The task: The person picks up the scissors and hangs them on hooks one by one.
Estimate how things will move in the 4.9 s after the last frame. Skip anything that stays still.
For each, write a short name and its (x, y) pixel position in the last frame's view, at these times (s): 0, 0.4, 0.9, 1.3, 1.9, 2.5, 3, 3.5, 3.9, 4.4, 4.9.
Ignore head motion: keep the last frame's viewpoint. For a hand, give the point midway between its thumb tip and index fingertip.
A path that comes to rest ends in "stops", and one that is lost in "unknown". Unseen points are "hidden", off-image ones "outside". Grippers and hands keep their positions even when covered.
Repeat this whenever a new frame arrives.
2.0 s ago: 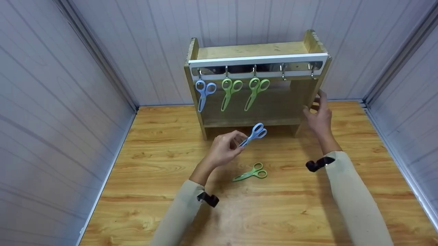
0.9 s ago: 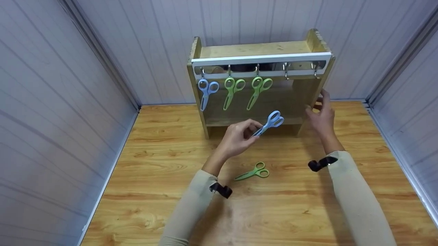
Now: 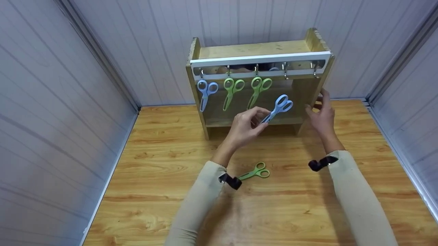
blue scissors: (279, 107) (283, 102) (287, 96) (287, 91) stops
left hand: (266, 118) (270, 112) (273, 107) (274, 103) (272, 100) (272, 101) (271, 101) (270, 102) stops

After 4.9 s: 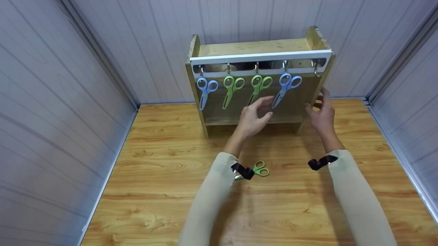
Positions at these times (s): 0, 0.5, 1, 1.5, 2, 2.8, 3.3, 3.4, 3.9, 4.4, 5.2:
left hand: (271, 104) (267, 108) (263, 113) (256, 121) (250, 131) (245, 146) (247, 156) (247, 158) (248, 165) (247, 169) (247, 172)

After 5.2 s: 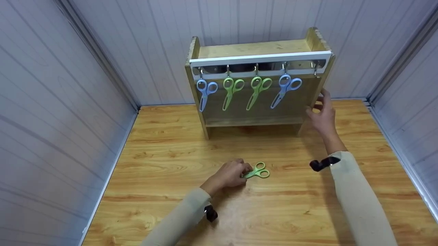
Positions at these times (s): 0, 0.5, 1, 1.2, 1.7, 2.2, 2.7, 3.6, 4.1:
green scissors: (255, 172) (255, 172) (255, 173) (255, 174) (255, 174) (256, 173) (258, 169) (262, 156) (266, 149)
left hand: (248, 174) (247, 174) (246, 174) (246, 175) (246, 174) (246, 172) (248, 170) (251, 158) (254, 152)

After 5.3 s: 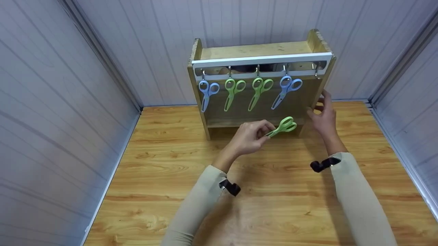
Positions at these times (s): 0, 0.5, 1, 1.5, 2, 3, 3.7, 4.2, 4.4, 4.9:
green scissors: (282, 128) (290, 118) (296, 107) (303, 101) (310, 95) (315, 89) stops
left hand: (269, 133) (277, 125) (283, 115) (289, 110) (296, 104) (302, 98) (302, 102) (302, 106) (301, 106) (298, 106)

